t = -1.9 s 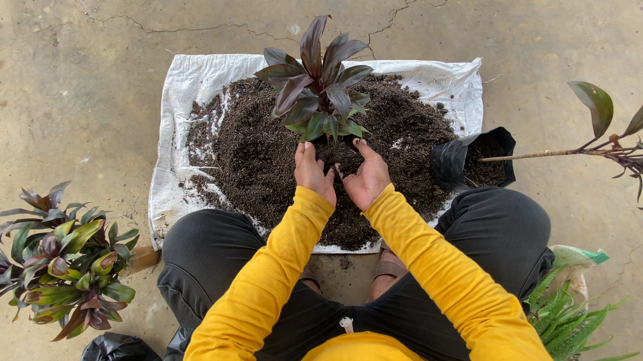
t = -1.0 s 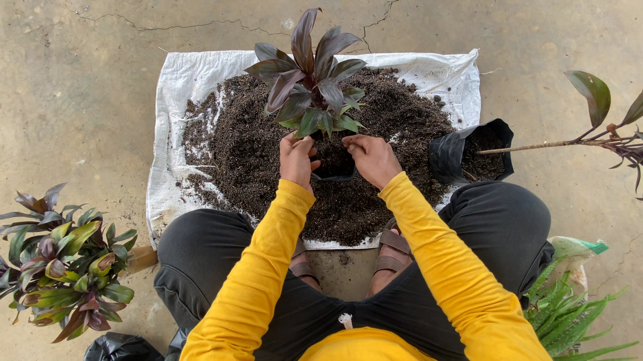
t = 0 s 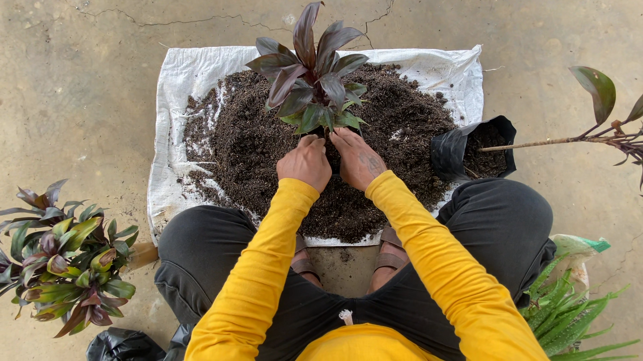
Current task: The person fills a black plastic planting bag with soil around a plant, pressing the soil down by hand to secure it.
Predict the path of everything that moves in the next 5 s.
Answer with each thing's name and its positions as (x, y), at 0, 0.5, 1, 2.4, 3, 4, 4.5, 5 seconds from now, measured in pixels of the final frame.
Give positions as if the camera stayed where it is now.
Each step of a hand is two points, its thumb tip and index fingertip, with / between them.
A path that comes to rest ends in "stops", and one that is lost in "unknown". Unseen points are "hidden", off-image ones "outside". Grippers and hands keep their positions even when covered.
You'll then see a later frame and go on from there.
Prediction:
left hand: (322, 153)/(324, 144) (319, 172)/(324, 149) (315, 170)/(320, 156) (320, 177)/(320, 163) (325, 185)/(320, 183) (329, 180)/(332, 166) (333, 169)/(321, 148) (333, 168)/(324, 144)
right hand: (344, 158)/(331, 137) (343, 171)/(329, 155) (336, 179)/(338, 182) (342, 175)/(336, 175) (339, 185)/(341, 182) (355, 170)/(343, 159) (350, 163)/(339, 142) (341, 165)/(334, 141)

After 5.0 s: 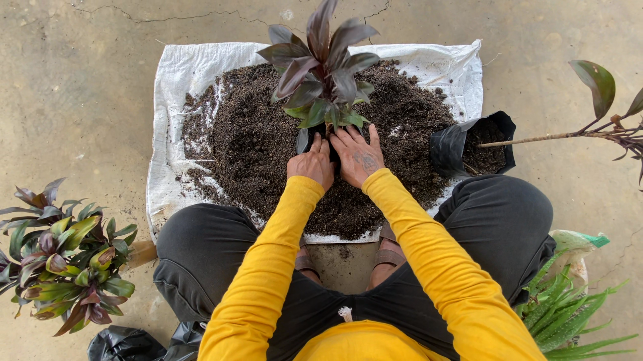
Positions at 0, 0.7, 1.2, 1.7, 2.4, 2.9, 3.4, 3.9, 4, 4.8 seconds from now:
purple-leaved cordyline plant: (323, 72) (323, 72) (323, 72) (323, 72) (323, 72) (323, 72) (324, 82) (317, 78) (325, 90) (319, 97)
black plastic planting bag: (331, 145) (331, 145) (331, 145) (331, 145) (331, 145) (331, 145) (336, 146) (326, 153) (328, 159) (327, 161)
left hand: (332, 164)/(323, 140) (337, 155)/(326, 132) (335, 158)/(327, 132) (334, 160)/(325, 134) (327, 163)/(324, 152) (321, 166)/(326, 155) (324, 137)/(316, 125) (328, 125)/(319, 122) (331, 129)/(320, 124) (322, 137)/(314, 132)
right hand: (340, 162)/(333, 137) (343, 155)/(333, 133) (341, 158)/(332, 135) (341, 160)/(336, 137) (351, 166)/(333, 148) (350, 170)/(332, 155) (341, 168)/(327, 166) (343, 159)/(332, 150) (344, 159)/(336, 151) (343, 156)/(344, 150)

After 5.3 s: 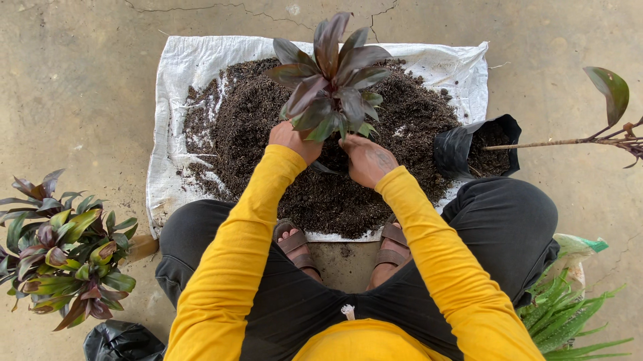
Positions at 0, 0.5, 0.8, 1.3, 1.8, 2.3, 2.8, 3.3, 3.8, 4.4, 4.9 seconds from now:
purple-leaved cordyline plant: (332, 83) (316, 89) stops
left hand: (322, 130)/(313, 137) (311, 145)/(292, 150) (308, 147)/(297, 148) (309, 150)/(298, 149) (306, 150)/(296, 149) (308, 150)/(296, 152) (306, 146)/(294, 155) (306, 152)/(296, 152) stops
right hand: (350, 158)/(338, 145) (319, 184)/(314, 154) (311, 190)/(311, 156) (314, 178)/(309, 157) (316, 169)/(305, 152) (309, 179)/(303, 148) (313, 183)/(308, 155) (320, 178)/(317, 163) (320, 177)/(315, 162) (322, 179)/(324, 172) (329, 185)/(331, 179)

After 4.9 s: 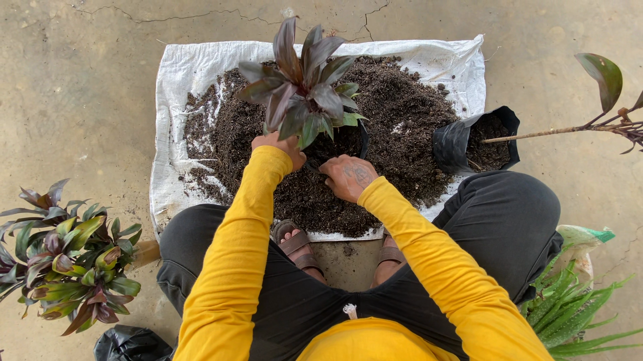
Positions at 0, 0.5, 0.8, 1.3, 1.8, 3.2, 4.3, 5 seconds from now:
handful of dark soil: hidden hidden hidden hidden hidden (349, 181) (403, 131) (372, 129)
left hand: (303, 146)/(295, 148) (295, 153)/(291, 154) (301, 151)/(291, 152) (274, 130)/(273, 136) (287, 158)/(276, 159) (339, 179)/(328, 180) (375, 163)/(374, 153) (311, 117)/(304, 107)
right hand: (326, 182)/(328, 176) (336, 178)/(340, 178) (338, 176)/(339, 171) (352, 147)/(348, 143) (389, 141)/(387, 137) (358, 168)/(367, 166) (419, 110)/(399, 107) (375, 97)/(356, 106)

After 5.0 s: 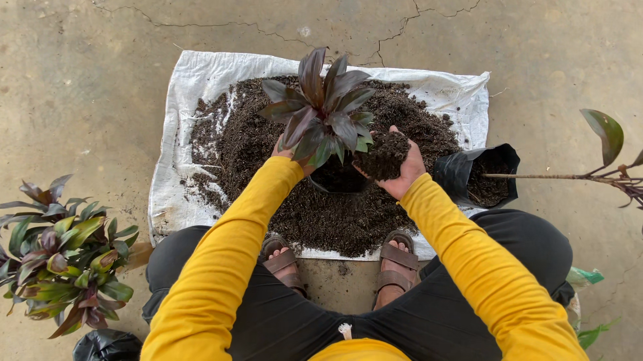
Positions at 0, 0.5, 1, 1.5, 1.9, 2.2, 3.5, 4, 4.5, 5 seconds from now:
handful of dark soil: (383, 155) (366, 159) (369, 161) (367, 158) (366, 156) (364, 156) hidden hidden hidden hidden
left hand: (324, 138)/(318, 127) (338, 108)/(317, 97) (321, 162)/(315, 134) (306, 161)/(298, 133) (285, 166)/(284, 142) (282, 145)/(292, 126) (305, 131)/(329, 137) (331, 142)/(329, 127) (330, 148)/(328, 133) (327, 144)/(325, 126)
right hand: (389, 126)/(370, 132) (370, 129)/(352, 135) (371, 131)/(356, 132) (368, 130)/(357, 129) (369, 132)/(359, 129) (362, 136)/(355, 131) (348, 133)/(346, 127) (360, 140)/(355, 139) (368, 155)/(357, 152) (360, 156)/(356, 149)

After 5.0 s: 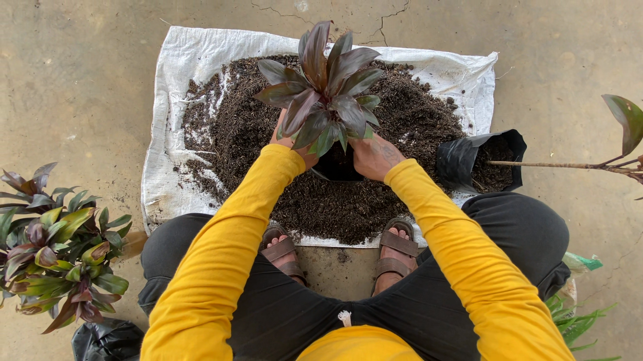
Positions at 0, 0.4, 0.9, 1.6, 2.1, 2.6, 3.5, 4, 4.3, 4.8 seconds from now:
purple-leaved cordyline plant: (323, 95) (324, 93) (332, 92) (353, 108) (339, 100) (350, 103) (341, 104) (331, 103) stops
left hand: (327, 136)/(325, 116) (328, 135)/(326, 109) (329, 157)/(326, 153) (325, 158)/(324, 164) (334, 131)/(342, 116) (342, 149)/(350, 119) (337, 155)/(339, 125) (335, 167)/(337, 141) (337, 174)/(338, 148) (331, 183)/(335, 158)
right hand: (362, 148)/(358, 140) (360, 130)/(359, 126) (368, 120)/(365, 117) (355, 116)/(342, 111) (362, 108)/(352, 109) (367, 118)/(359, 123) (357, 158)/(354, 155) (369, 173)/(345, 151) (366, 181)/(338, 159) (354, 186)/(335, 165)

